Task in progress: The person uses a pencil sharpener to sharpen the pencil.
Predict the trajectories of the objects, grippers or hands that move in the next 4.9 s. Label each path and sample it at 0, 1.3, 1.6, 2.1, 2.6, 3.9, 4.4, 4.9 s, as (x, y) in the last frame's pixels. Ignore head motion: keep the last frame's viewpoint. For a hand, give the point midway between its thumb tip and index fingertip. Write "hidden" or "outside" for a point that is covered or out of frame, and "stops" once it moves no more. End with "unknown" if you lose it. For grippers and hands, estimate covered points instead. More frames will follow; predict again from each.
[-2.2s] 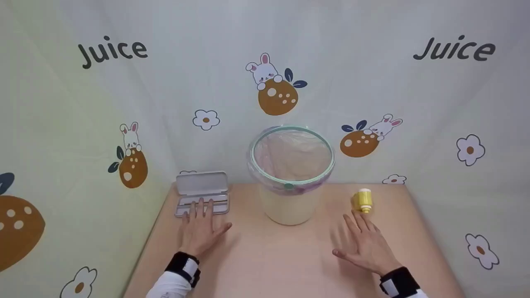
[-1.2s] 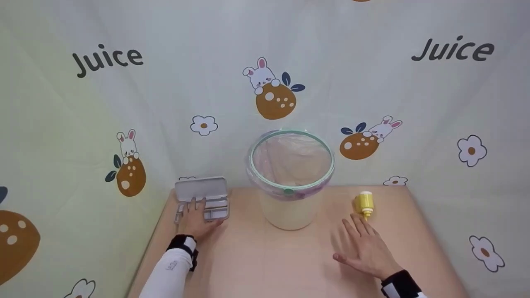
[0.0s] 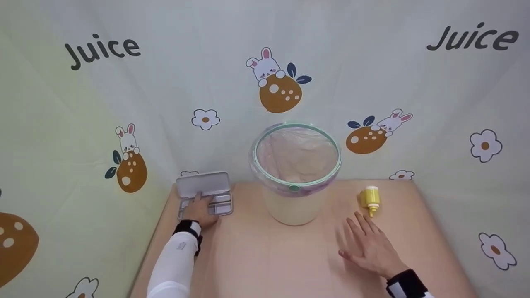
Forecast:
light gray pencil case: (205, 195) (206, 204) (208, 206) (212, 215) (222, 226) (256, 252) (263, 254) (271, 251)
left hand: (211, 209) (214, 218) (216, 220) (224, 229) (236, 240) (269, 274) (278, 276) (285, 273)
right hand: (341, 237) (334, 240) (330, 244) (324, 246) (309, 247) (292, 258) (291, 265) (288, 264)

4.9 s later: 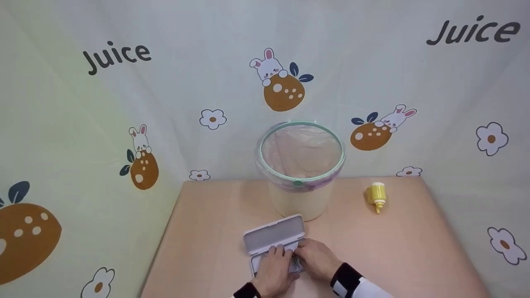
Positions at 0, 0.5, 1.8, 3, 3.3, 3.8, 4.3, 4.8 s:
gold pencil: hidden hidden (296, 237) (281, 225) (279, 226) (278, 226) (277, 227) (287, 231)
yellow hand-crank pencil sharpener: (378, 195) (378, 195) (378, 195) (378, 195) (378, 195) (374, 192) (368, 195) (359, 205)
left hand: (291, 267) (290, 266) (284, 251) (279, 240) (276, 242) (273, 243) (271, 246) (279, 248)
right hand: (294, 259) (293, 255) (297, 239) (316, 221) (347, 202) (368, 187) (364, 193) (354, 204)

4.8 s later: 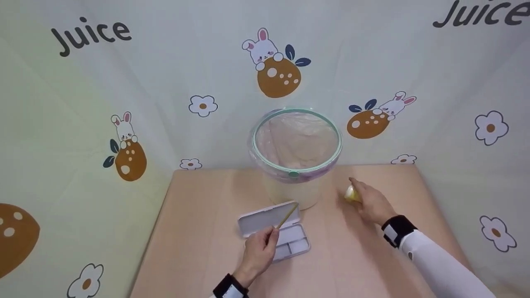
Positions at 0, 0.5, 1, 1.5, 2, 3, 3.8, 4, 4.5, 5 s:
gold pencil: (282, 223) (295, 226) (300, 225) (302, 227) (302, 226) (304, 230) (305, 231) (305, 230) (304, 229) hidden
yellow hand-crank pencil sharpener: (354, 195) (338, 211) (335, 220) (336, 220) (336, 222) (332, 232) (332, 232) (332, 232) (331, 233) (336, 232)
left hand: (273, 240) (283, 239) (287, 237) (290, 236) (290, 236) (297, 236) (299, 237) (298, 236) (299, 234) (327, 229)
right hand: (349, 193) (332, 211) (327, 220) (326, 222) (327, 223) (322, 236) (322, 236) (322, 235) (322, 234) (341, 238)

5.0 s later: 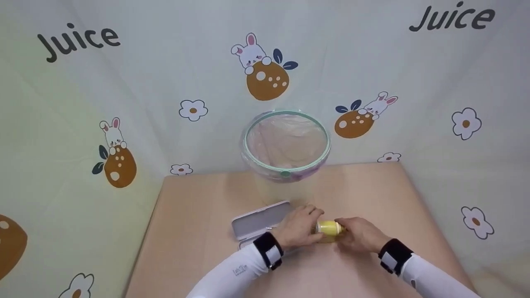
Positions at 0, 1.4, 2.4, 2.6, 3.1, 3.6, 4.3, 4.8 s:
left hand: (320, 226) (327, 237) stops
right hand: (333, 235) (337, 247) (340, 220) (341, 219) (343, 236) (337, 246) (342, 244) (339, 219)

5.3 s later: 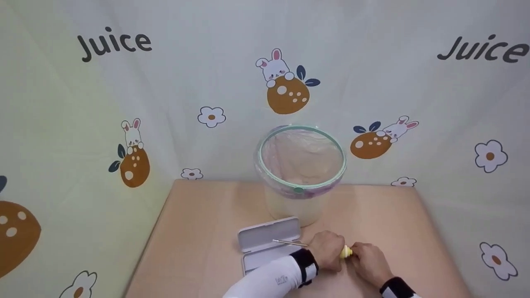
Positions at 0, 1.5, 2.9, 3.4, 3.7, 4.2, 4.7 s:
right hand: (348, 258) (348, 268) (346, 263) (345, 273) (350, 276) (351, 259) (352, 252)

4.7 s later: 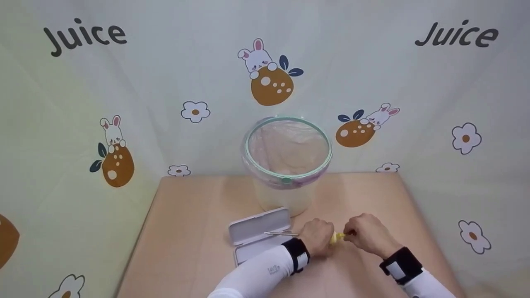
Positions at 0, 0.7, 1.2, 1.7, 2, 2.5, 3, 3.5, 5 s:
right hand: (341, 237) (338, 246) (332, 253) (342, 259) (340, 249) (340, 236) (336, 242) (335, 243) (340, 252)

